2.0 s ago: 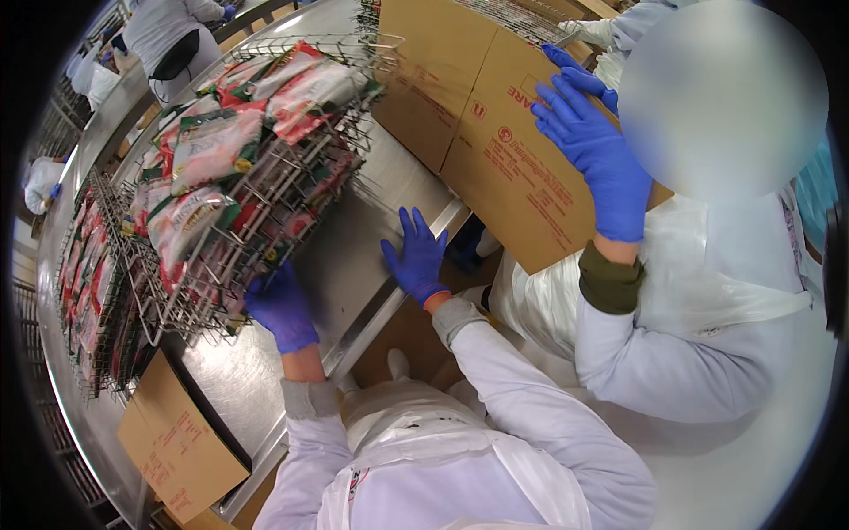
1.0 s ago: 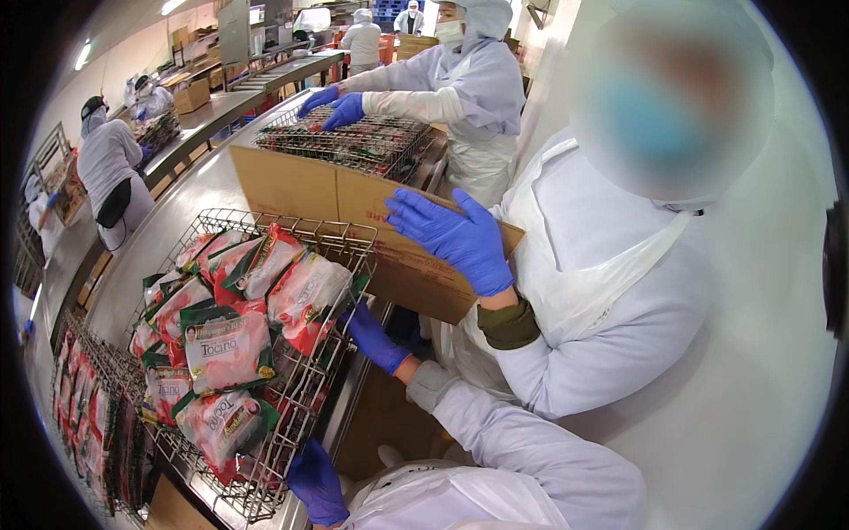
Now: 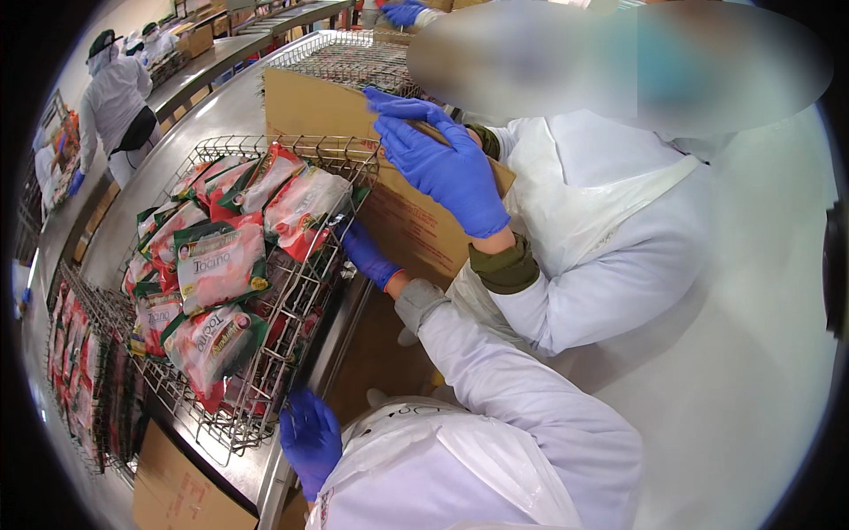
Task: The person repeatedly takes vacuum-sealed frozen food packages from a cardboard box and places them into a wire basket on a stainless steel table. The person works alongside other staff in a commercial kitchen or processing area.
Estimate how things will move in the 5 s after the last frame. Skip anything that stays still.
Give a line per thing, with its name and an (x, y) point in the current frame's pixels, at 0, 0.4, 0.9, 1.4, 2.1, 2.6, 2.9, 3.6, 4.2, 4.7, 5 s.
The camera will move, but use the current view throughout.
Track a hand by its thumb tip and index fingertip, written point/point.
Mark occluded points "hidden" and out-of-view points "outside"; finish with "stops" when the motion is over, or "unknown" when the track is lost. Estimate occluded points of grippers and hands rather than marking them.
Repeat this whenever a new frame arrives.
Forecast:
stack of wire baskets with food packs: (245, 294) (232, 311) stops
wire tray: (241, 276) (250, 287) (238, 294) (226, 271) stops
cardboard box with red print: (183, 490) (183, 490) (183, 490) (183, 490) (187, 524) (160, 528) outside outside (180, 522) (200, 524) (196, 511)
left hand: (282, 413)/(293, 398) (199, 448)/(196, 430) (203, 405)/(207, 388) (198, 423)/(174, 417) outside outside unknown
right hand: (334, 224)/(331, 218) (355, 228)/(352, 235) (369, 228)/(369, 228) (386, 242)/(382, 229) (230, 496)/(228, 491) (206, 485)/(178, 461) unknown

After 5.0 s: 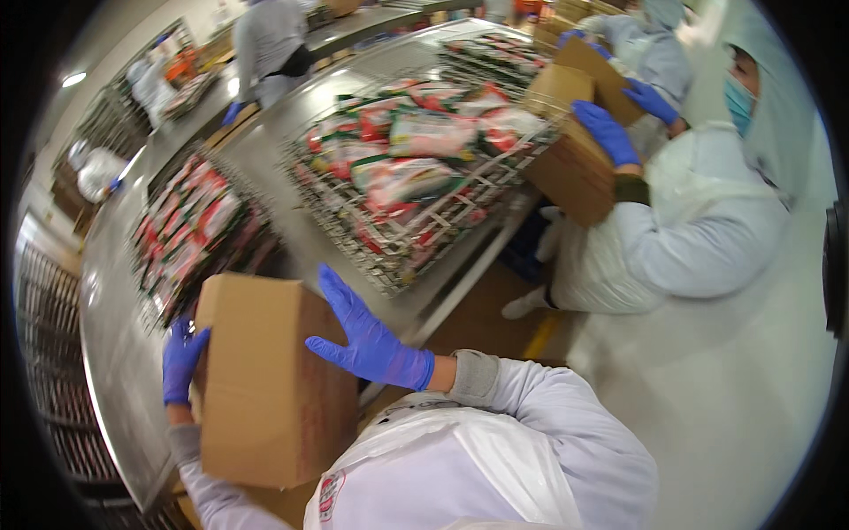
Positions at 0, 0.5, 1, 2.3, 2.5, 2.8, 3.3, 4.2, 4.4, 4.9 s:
cardboard box with red print: (272, 378) (274, 321) (268, 331) (293, 348) stops
bunch of red-green tocino packs: (432, 132) (432, 132) (432, 132) (446, 100) (400, 94) (420, 97) (435, 120) (254, 330) (240, 368) (302, 358)
bunch of red-green tocino packs: (511, 129) (511, 129) (511, 129) (521, 145) (502, 125) (503, 125) (505, 126) (290, 225) (273, 305) (324, 332)
left hand: (213, 331)/(207, 322) (184, 406)/(184, 393) (324, 405)/(307, 398) (425, 123)/(427, 96) (388, 110)/(384, 102) (405, 125)/(394, 117) (387, 182)/(386, 176) (212, 313)/(208, 307) (281, 339)/(268, 347) (304, 331)/(296, 336)
right hand: (311, 350)/(320, 299) (288, 272)/(300, 231) (306, 300)/(284, 270) (521, 152)/(499, 132) (503, 131)/(469, 110) (502, 133)/(465, 103) (517, 133)/(488, 109) (299, 253)/(294, 190) (282, 317)/(291, 280) (323, 337)/(304, 313)

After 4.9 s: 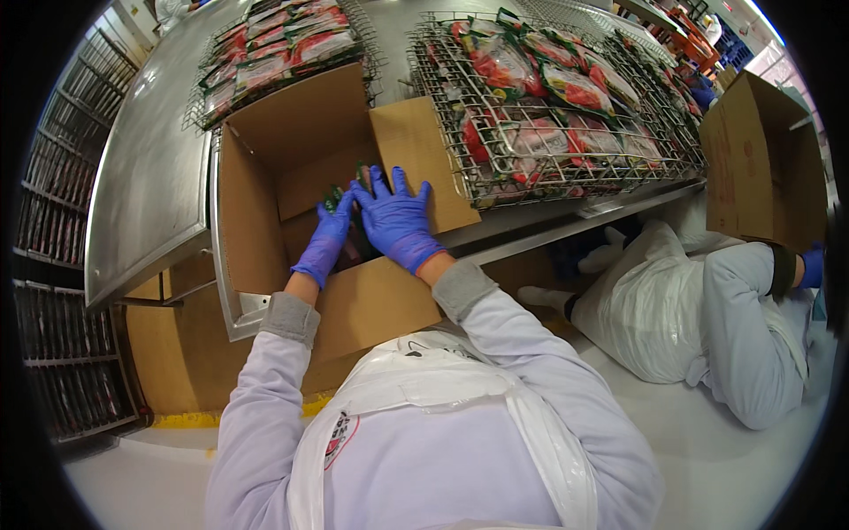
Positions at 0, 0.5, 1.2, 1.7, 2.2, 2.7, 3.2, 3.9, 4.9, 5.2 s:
bunch of red-green tocino packs: (497, 60) (497, 60) (483, 67) (550, 73) (578, 83) (542, 42) (490, 62) (494, 36) (272, 234) (263, 237)
bunch of red-green tocino packs: (577, 90) (577, 90) (607, 82) (587, 91) (602, 105) (603, 133) (566, 90) (603, 32) (327, 220) (330, 227)
left hand: (347, 195)/(333, 196) (334, 132)/(318, 115) (472, 69)/(480, 56) (543, 65)/(543, 65) (573, 89)/(588, 56) (532, 46)/(530, 35) (484, 60)/(482, 57) (480, 27)/(470, 8) (298, 243)/(282, 253) (324, 260)/(279, 234)
right hand: (365, 210)/(360, 177) (544, 244)/(510, 180) (668, 106)/(661, 88) (618, 62)/(617, 55) (596, 85)/(582, 54) (611, 114)/(600, 93) (583, 86)/(565, 56) (619, 50)/(621, 10) (293, 195)/(278, 193) (277, 202)/(287, 201)

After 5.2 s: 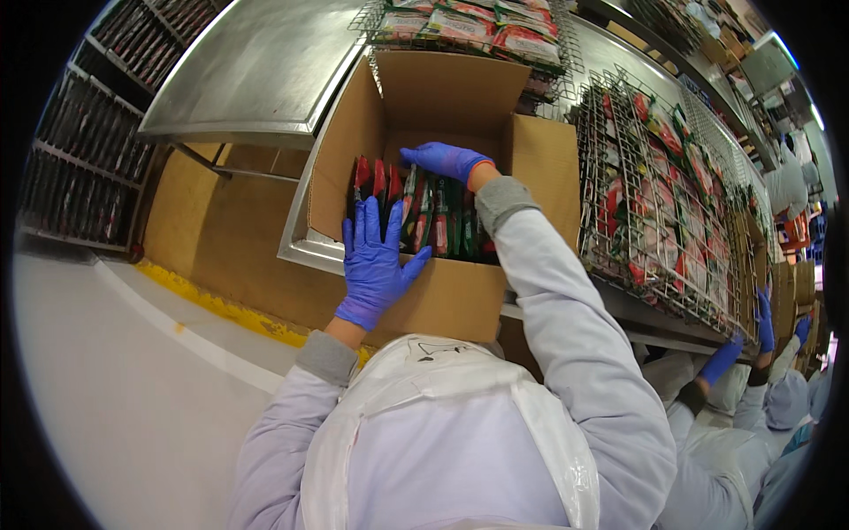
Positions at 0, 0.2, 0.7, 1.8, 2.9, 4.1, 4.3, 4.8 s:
bunch of red-green tocino packs: hidden hidden hidden (654, 128) (655, 133) (683, 105) (609, 48) (444, 131)
bunch of red-green tocino packs: hidden hidden hidden (710, 169) (687, 180) (714, 184) (718, 122) (481, 133)
right hand: (399, 158)/(404, 161) (395, 155)/(400, 172) (383, 153)/(390, 134) (718, 184)/(719, 168) (697, 184)/(685, 154) (715, 197)/(716, 160) (725, 120)/(725, 94) (466, 144)/(493, 118)

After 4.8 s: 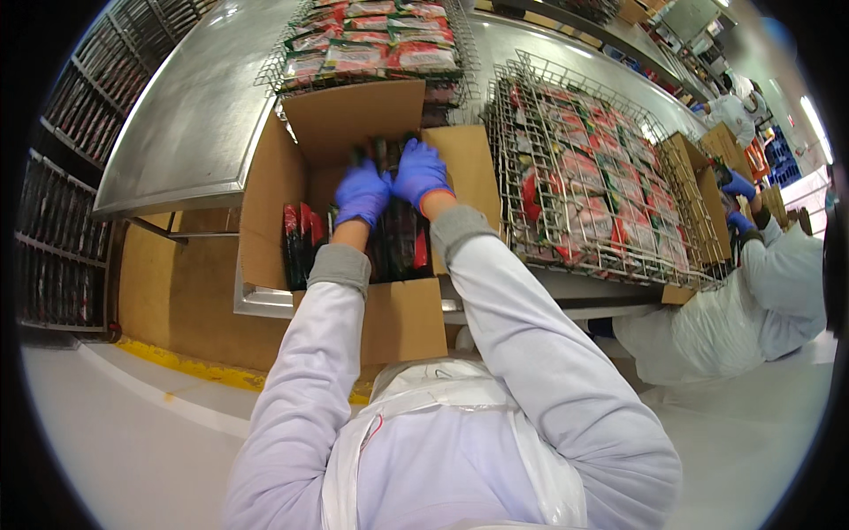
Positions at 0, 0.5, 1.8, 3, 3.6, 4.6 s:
wire tray: (610, 179) (610, 179) (213, 103) hidden hidden (200, 122)
bunch of red-green tocino packs: (365, 166) (381, 171) (381, 171) hidden hidden hidden
bunch of red-green tocino packs: hidden (572, 129) (572, 129) (599, 108) (620, 178) (365, 158)
bunch of red-green tocino packs: hidden (633, 236) (633, 236) (627, 253) (673, 262) (489, 78)
left hand: (387, 173)/(363, 152) (411, 108)/(420, 130) (184, 125)/(186, 123) (592, 118)/(576, 105) (598, 184)/(604, 164) (394, 151)/(357, 134)
right hand: (389, 173)/(411, 142) (501, 327)/(489, 296) (675, 195)/(680, 177) (626, 266)/(615, 225) (676, 262)/(665, 243) (516, 102)/(485, 46)

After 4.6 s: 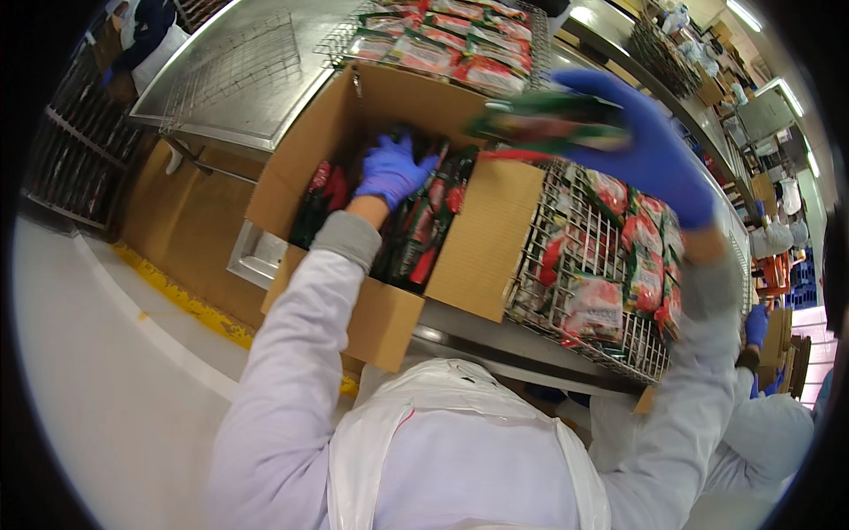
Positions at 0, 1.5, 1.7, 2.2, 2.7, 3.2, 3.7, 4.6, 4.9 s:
cardboard box with red print: (391, 205) (391, 205) (391, 205) (391, 205) (391, 205) (366, 209) (312, 232) (330, 241) (331, 281)
bunch of red-green tocino packs: (398, 156) (465, 168) (465, 168) (465, 168) (465, 168) hidden hidden hidden hidden
red-green tocino pack: hidden (669, 356) (630, 197) (438, 128) (454, 143) hidden hidden hidden hidden
left hand: (432, 158)/(401, 127) (474, 136)/(472, 122) (550, 182)/(545, 142) (445, 143)/(452, 113) (378, 165)/(373, 135) (290, 306)/(291, 295) (218, 280)/(241, 261) (332, 223)/(357, 217) (333, 221)/(357, 216)
right hand: (571, 158)/(558, 85) (671, 340)/(678, 320) (662, 200)/(657, 176) (656, 253)/(690, 205) (488, 347)/(481, 335) (388, 308)/(402, 277) (399, 209)/(455, 175) (432, 259)/(441, 234) (434, 300)/(451, 268)

